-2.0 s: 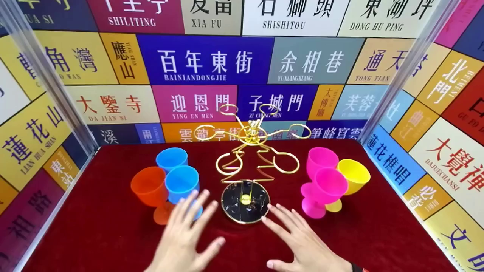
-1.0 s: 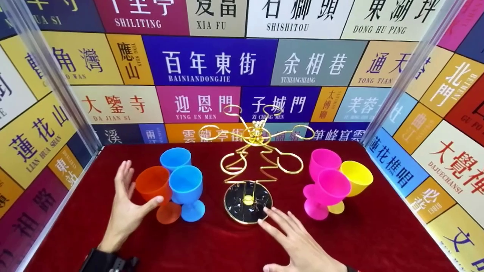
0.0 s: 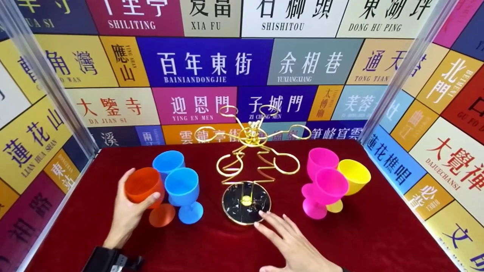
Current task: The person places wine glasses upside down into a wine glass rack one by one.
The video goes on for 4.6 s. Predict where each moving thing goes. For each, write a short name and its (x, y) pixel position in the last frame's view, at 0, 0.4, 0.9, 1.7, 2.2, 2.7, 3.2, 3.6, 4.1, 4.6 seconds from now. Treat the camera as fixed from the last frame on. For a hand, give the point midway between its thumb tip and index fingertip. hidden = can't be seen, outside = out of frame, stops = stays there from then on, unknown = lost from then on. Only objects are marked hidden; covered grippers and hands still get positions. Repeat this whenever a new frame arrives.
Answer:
orange plastic wine glass: (149, 194) (131, 199) (131, 207) (200, 230) (234, 232) (261, 234) (262, 236) (254, 236) (249, 239) (245, 239)
left hand: (152, 177) (132, 179) (134, 187) (206, 213) (242, 217) (267, 220) (269, 221) (262, 222) (254, 223) (247, 222)
right hand: (262, 242) (264, 240) (264, 237) (271, 232) (271, 235) (262, 244) (259, 256) (261, 252) (262, 248) (265, 251)

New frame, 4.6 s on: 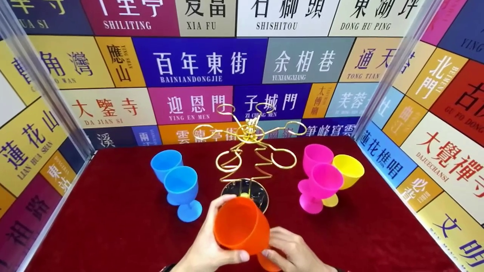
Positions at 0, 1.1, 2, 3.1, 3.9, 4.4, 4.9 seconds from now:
orange plastic wine glass: (245, 231) (247, 233) (244, 234) (247, 239) (250, 242) (251, 241) (251, 236)
left hand: (247, 216) (227, 222) (234, 231) (249, 235) (256, 237) stops
right hand: (264, 244) (283, 237) (292, 235) (289, 223) (284, 223) (269, 224) (260, 221)

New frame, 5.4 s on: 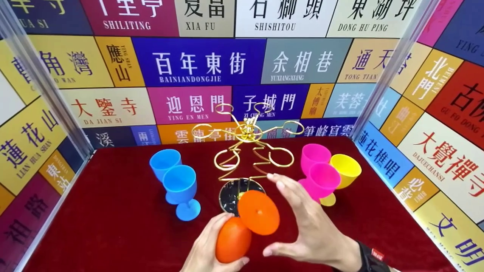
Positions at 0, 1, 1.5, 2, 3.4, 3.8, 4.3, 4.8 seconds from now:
orange plastic wine glass: (241, 231) (210, 205) (202, 191) (206, 179) (229, 174) (232, 179) (233, 184) (231, 189)
left hand: (247, 231) (221, 207) (213, 189) (217, 179) (237, 175) (241, 178) (243, 186) (241, 190)
right hand: (274, 214) (264, 229) stops

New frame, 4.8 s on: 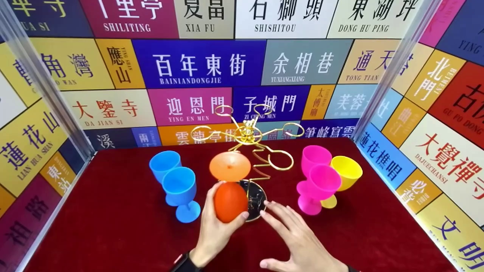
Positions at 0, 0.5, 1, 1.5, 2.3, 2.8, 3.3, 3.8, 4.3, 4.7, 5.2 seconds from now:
left hand: (241, 192) (237, 194) (231, 196) (226, 216) (253, 243) (255, 252) (257, 254) (262, 260) (274, 266) stops
right hand: (265, 233) (266, 234) (267, 233) (272, 233) (324, 204) (358, 184) (364, 167) (361, 163) (354, 166) (349, 168) (350, 169)

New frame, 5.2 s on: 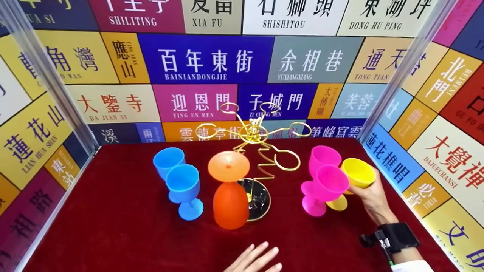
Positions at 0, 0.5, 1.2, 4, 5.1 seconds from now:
yellow plastic wine glass: (355, 178) (371, 180) (409, 181) hidden (278, 243)
left hand: (280, 271) (280, 271) (274, 266) (288, 250) (272, 253)
right hand: (357, 171) (375, 166) (409, 163) unknown

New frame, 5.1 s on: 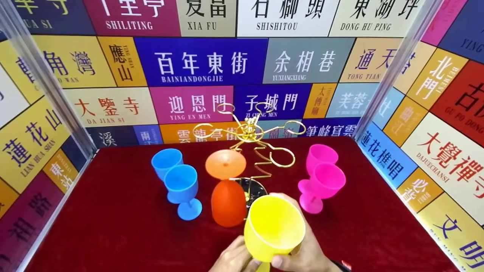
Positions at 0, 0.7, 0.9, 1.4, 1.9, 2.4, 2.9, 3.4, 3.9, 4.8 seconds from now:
yellow plastic wine glass: (273, 233) (270, 241) (272, 245) (272, 256) (269, 256) (263, 254) (260, 252) (260, 251) (263, 245) (272, 211)
left hand: (269, 248) (248, 255) (245, 258) (240, 260) (232, 259) (234, 249) (234, 244) (239, 241) (260, 237) (258, 244)
right hand: (281, 219) (304, 206) (305, 205) (296, 213) (279, 234) (261, 245) (260, 247) (265, 250) (267, 243) (271, 212)

